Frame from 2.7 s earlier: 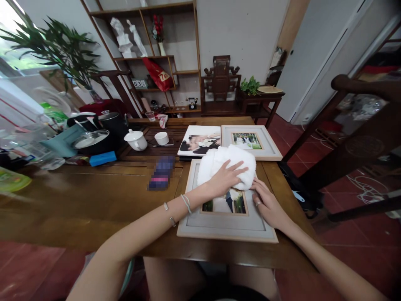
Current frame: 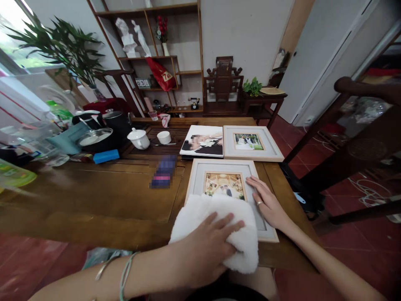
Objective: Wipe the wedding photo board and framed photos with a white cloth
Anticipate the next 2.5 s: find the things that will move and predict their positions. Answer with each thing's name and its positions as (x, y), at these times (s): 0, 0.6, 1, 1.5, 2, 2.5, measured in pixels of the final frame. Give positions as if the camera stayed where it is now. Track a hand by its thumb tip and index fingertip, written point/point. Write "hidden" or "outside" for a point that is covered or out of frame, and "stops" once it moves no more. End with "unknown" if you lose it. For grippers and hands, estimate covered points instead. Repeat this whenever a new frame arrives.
white cloth: (216, 232) (206, 171) (206, 219) (204, 181) (204, 190) (207, 215)
left hand: (229, 262)/(234, 250) (211, 188)/(213, 182) (213, 231)/(221, 218) (208, 199)/(214, 193) (212, 212)/(218, 204) (219, 226)/(224, 216)

